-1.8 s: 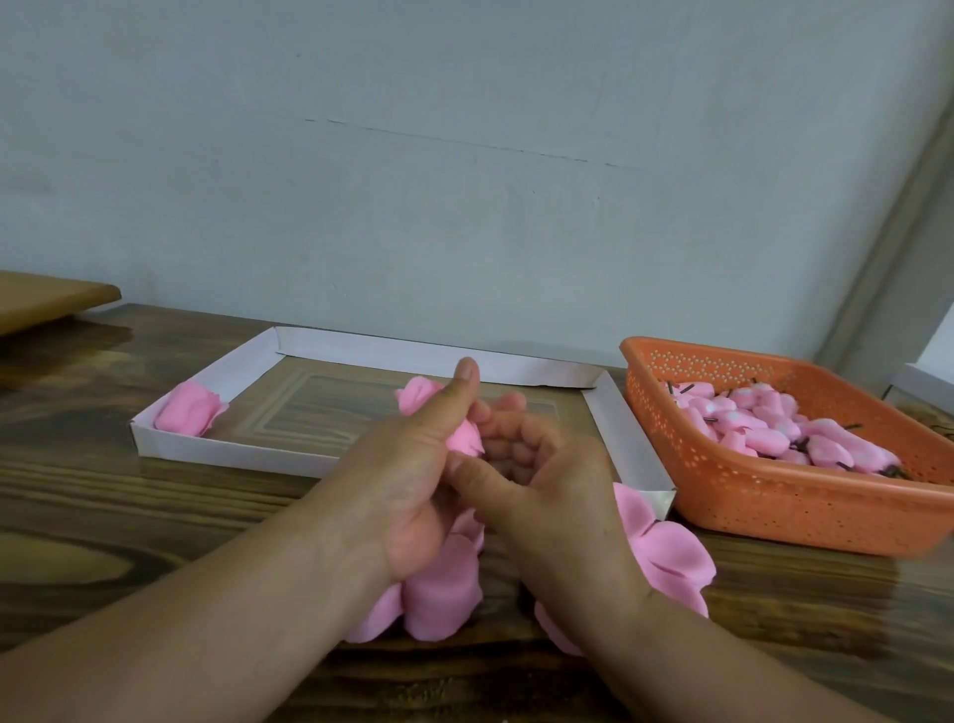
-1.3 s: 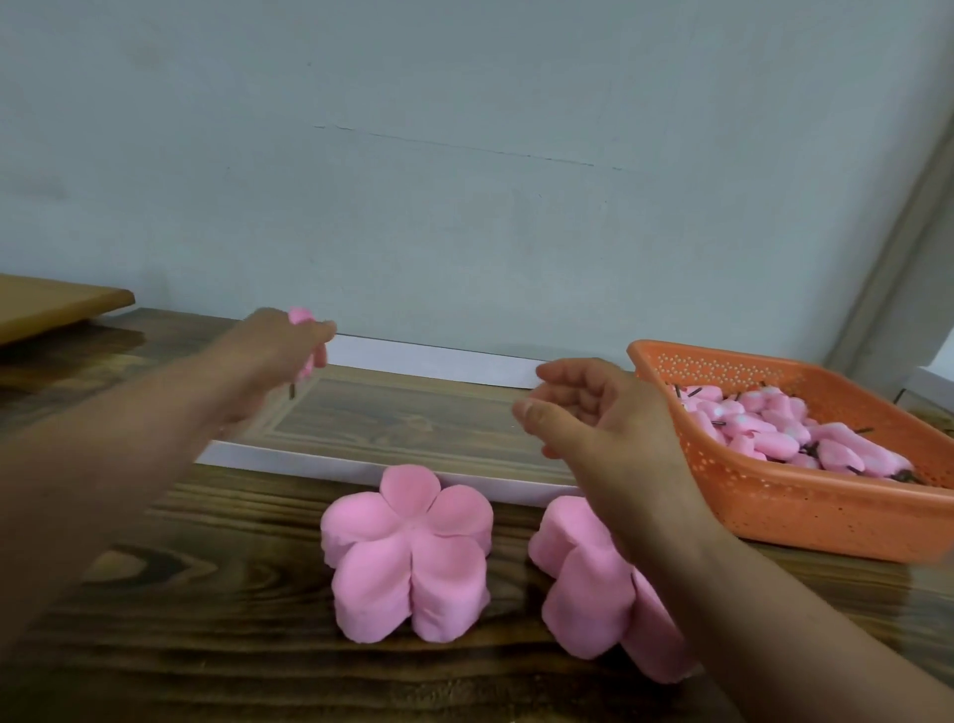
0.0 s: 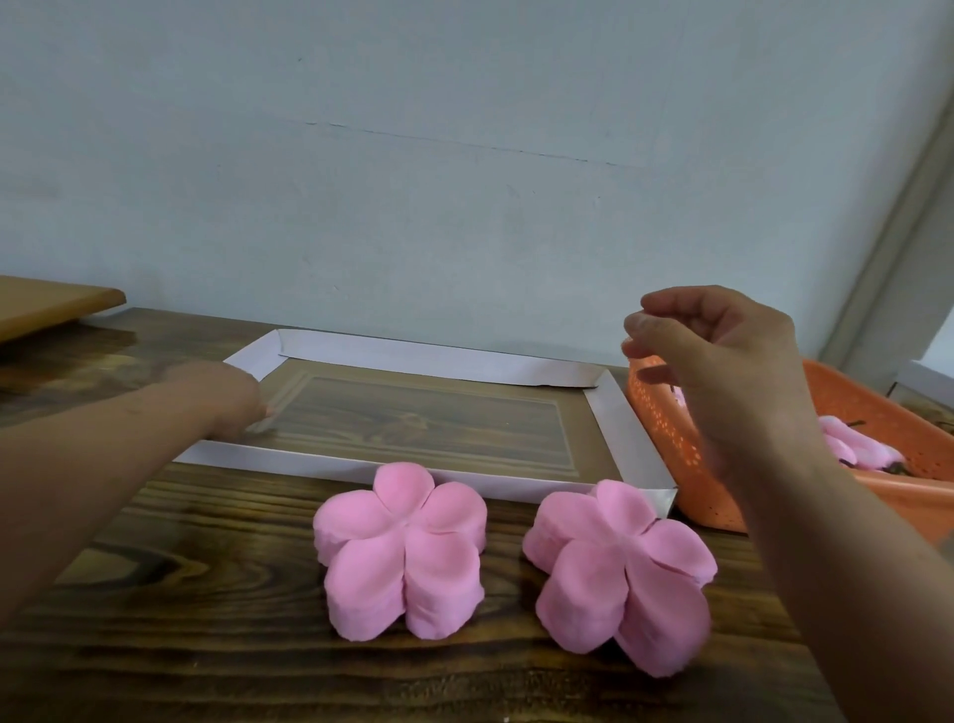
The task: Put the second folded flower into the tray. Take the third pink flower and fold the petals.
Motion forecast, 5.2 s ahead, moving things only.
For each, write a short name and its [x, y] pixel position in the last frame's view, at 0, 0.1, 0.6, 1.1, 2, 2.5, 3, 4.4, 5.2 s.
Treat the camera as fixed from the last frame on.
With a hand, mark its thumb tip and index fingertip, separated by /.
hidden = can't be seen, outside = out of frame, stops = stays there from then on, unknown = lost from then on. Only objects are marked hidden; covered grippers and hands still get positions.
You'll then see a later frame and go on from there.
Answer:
pink five-petal flower layer: [402, 528] [402, 528] [402, 528] [402, 528] [402, 528] [400, 526] [402, 522] [533, 453] [524, 462]
pink flower bud with stem: hidden hidden hidden hidden hidden hidden hidden [583, 391] [562, 408]
left hand: [257, 397]/[244, 398] [257, 398]/[243, 402] [254, 404]/[252, 407] [259, 403]/[253, 400] [341, 382]/[311, 382] [415, 490]/[441, 476] [411, 487]/[417, 477] [509, 440]/[540, 424] [519, 419]/[540, 422]
right hand: [629, 312]/[640, 296] [650, 305]/[662, 288] [744, 422]/[771, 428] [744, 456]/[749, 452] [716, 448]/[718, 460] [727, 453]/[737, 470] [718, 450]/[737, 463] [566, 415]/[570, 396] [551, 430]/[551, 422]

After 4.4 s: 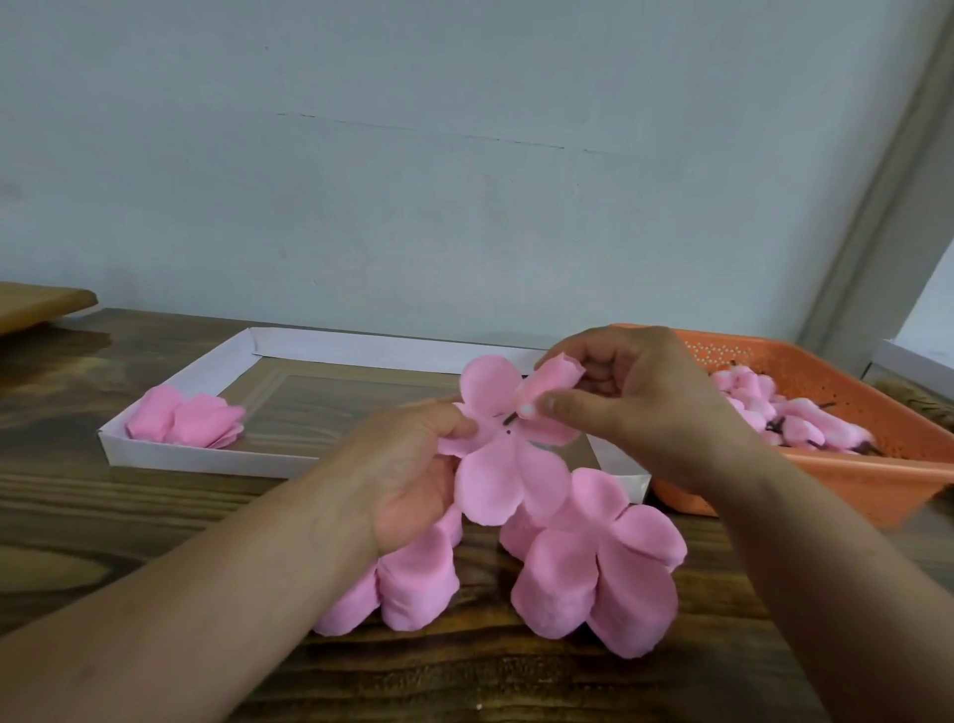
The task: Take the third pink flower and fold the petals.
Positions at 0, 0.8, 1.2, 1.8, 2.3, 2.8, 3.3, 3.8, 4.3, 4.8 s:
pink five-petal flower layer: [505, 444] [497, 454] [489, 453] [501, 455] [496, 452] [481, 442] [482, 459] [492, 457] [469, 456] [466, 447]
pink flower bud with stem: [550, 382] [529, 399] [515, 431] [510, 429] [514, 426] [508, 423] [501, 443] [504, 437] [500, 440] [492, 435]
left hand: [481, 432]/[513, 415] [489, 411]/[512, 413] [485, 413]/[502, 421] [504, 454]/[518, 456] [505, 444]/[526, 445] [455, 410]/[471, 420] [463, 407]/[487, 443] [469, 399]/[514, 436] [462, 425]/[461, 429] [463, 407]/[473, 415]
right hand: [535, 405]/[537, 387] [519, 422]/[518, 413] [510, 456]/[503, 447] [513, 433]/[506, 373] [502, 443]/[509, 426] [505, 436]/[506, 416] [502, 457]/[485, 444] [498, 453]/[508, 441] [498, 453]/[509, 444] [488, 450]/[475, 427]

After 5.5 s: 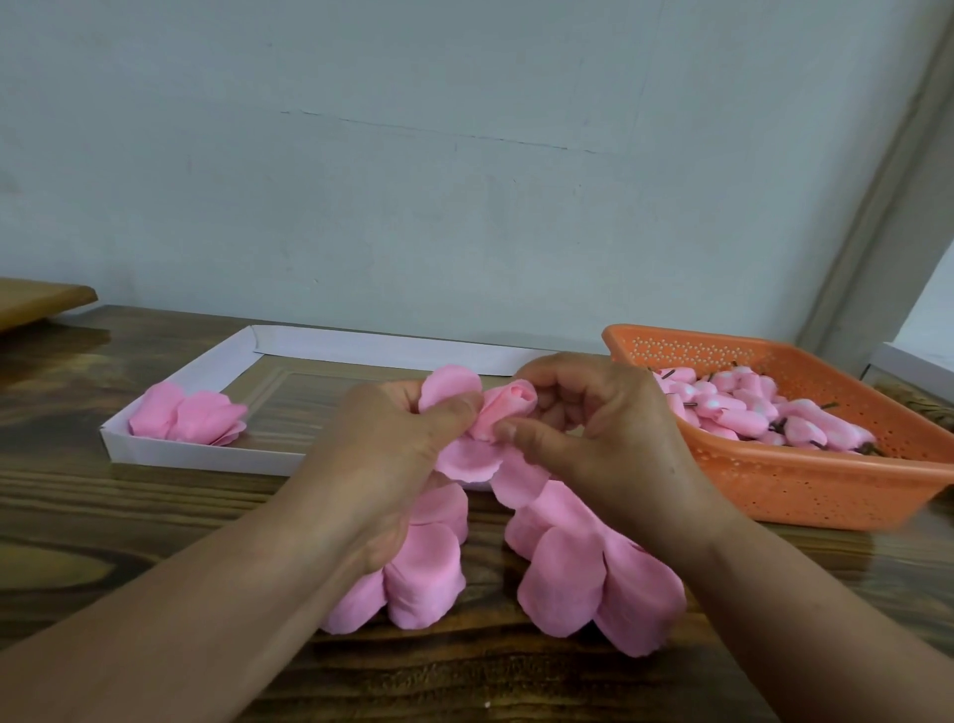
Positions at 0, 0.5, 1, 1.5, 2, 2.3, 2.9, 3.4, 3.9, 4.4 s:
pink five-petal flower layer: [479, 437] [488, 452] [483, 448] [490, 455] [506, 458] [510, 454] [513, 478] [513, 478] [516, 485] [519, 486]
pink flower bud with stem: [507, 407] [506, 432] [508, 433] [504, 445] [522, 429] [523, 421] [521, 423] [519, 437] [518, 442] hidden
left hand: [480, 395]/[491, 399] [483, 415]/[514, 418] [474, 387]/[506, 401] [482, 391]/[521, 408] [488, 381]/[534, 430] [460, 414]/[499, 427] [515, 451]/[524, 449] [518, 433]/[539, 443] [514, 411]/[528, 446] [527, 456]/[535, 453]
right hand: [487, 430]/[494, 412] [486, 432]/[495, 438] [497, 439]/[500, 442] [503, 440]/[479, 438] [517, 433]/[516, 422] [518, 429]/[531, 419] [505, 428]/[517, 424] [523, 427]/[524, 430] [508, 446]/[513, 445] [508, 431]/[531, 446]

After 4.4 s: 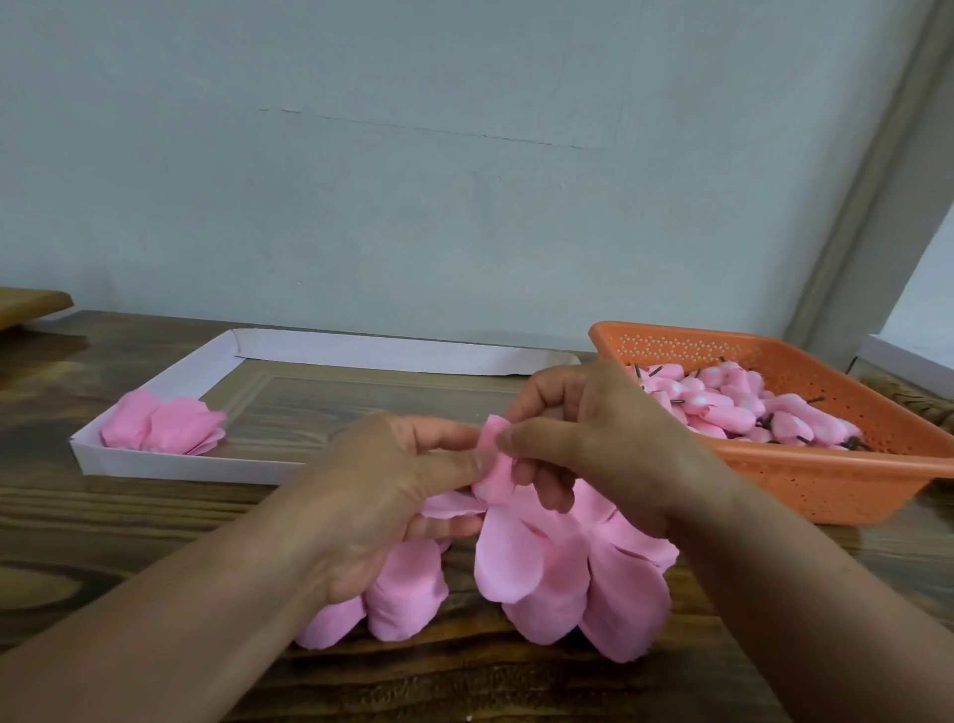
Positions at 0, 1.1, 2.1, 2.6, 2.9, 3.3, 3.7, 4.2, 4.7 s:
pink five-petal flower layer: [498, 492] [504, 445] [505, 452] [493, 452] [496, 462] [496, 468] [496, 477] [486, 493] [495, 466]
left hand: [506, 461]/[516, 456] [440, 429]/[482, 413] [490, 446]/[505, 412] [498, 446]/[523, 425] [498, 456]/[523, 428] [504, 449]/[532, 454] [508, 464]/[531, 460] [514, 484]/[529, 468] [482, 449]/[500, 443]
right hand: [486, 435]/[510, 450] [541, 395]/[548, 406] [518, 397]/[527, 417] [513, 440]/[505, 429] [493, 433]/[501, 415] [489, 426]/[500, 426] [492, 420]/[504, 432] [486, 438]/[491, 423] [505, 436]/[515, 444]

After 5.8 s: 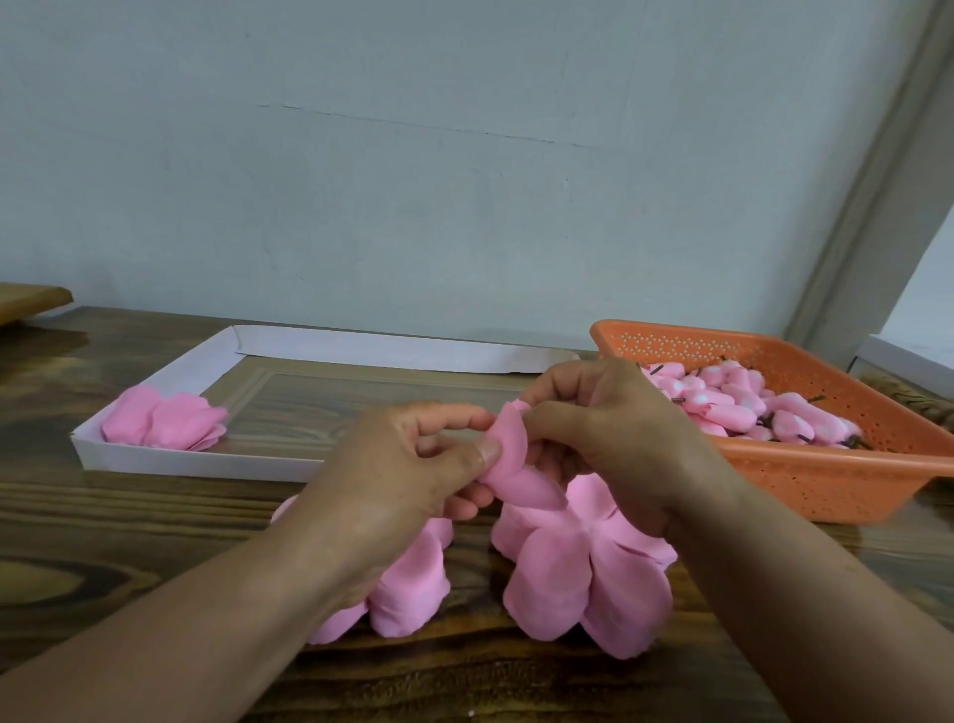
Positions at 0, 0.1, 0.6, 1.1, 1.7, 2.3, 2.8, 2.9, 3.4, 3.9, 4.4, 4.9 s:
pink five-petal flower layer: [510, 458] [508, 460] [510, 469] [496, 457] [496, 458] [484, 445] [480, 441] [480, 442] [481, 445] [494, 428] [508, 434] [505, 442]
left hand: [496, 450]/[505, 421] [503, 442]/[507, 417] [517, 467]/[533, 442] [496, 444]/[521, 475] [501, 449]/[534, 474] [482, 427]/[509, 453] [481, 433]/[508, 455] [479, 434]/[506, 456] [502, 453]/[522, 455] [497, 441]/[534, 438] [489, 435]/[518, 449] [488, 444]/[519, 453]
right hand: [511, 415]/[515, 431] [498, 414]/[509, 433] [496, 423]/[515, 443] [508, 444]/[501, 439] [530, 462]/[505, 435] [491, 468]/[507, 445] [502, 456]/[498, 452] [496, 466]/[494, 455] [481, 453]/[482, 450] [493, 411]/[496, 423] [573, 408]/[541, 389] [516, 445]/[532, 451]

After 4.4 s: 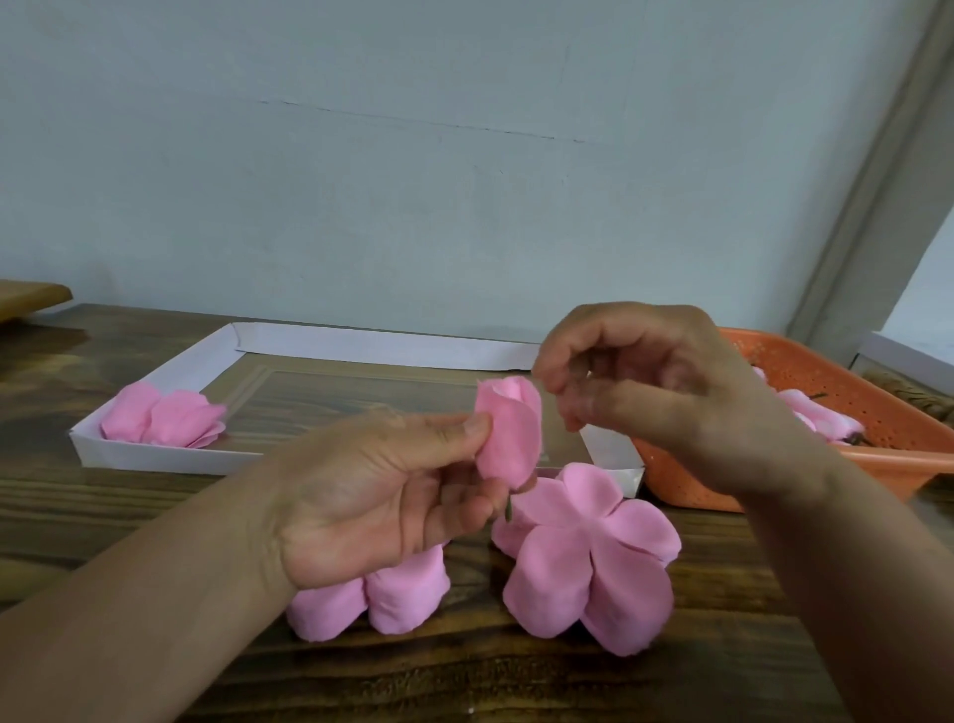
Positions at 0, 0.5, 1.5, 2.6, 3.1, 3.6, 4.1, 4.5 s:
pink five-petal flower layer: [508, 431] [505, 438] [498, 434] [495, 432] [482, 426] [496, 438] [445, 398] [461, 391]
left hand: [489, 432]/[519, 446] [489, 440]/[520, 450] [491, 444]/[526, 450] [497, 451]/[529, 445] [499, 443]/[507, 429] [514, 453]/[523, 466] [472, 404]/[481, 424] [480, 402]/[503, 410]
right hand: [574, 405]/[542, 385] [516, 441]/[533, 448] [513, 434]/[532, 437] [514, 414]/[511, 414] [474, 422]/[503, 432] [504, 414]/[515, 423] [456, 433]/[486, 417] [467, 423]/[485, 415]

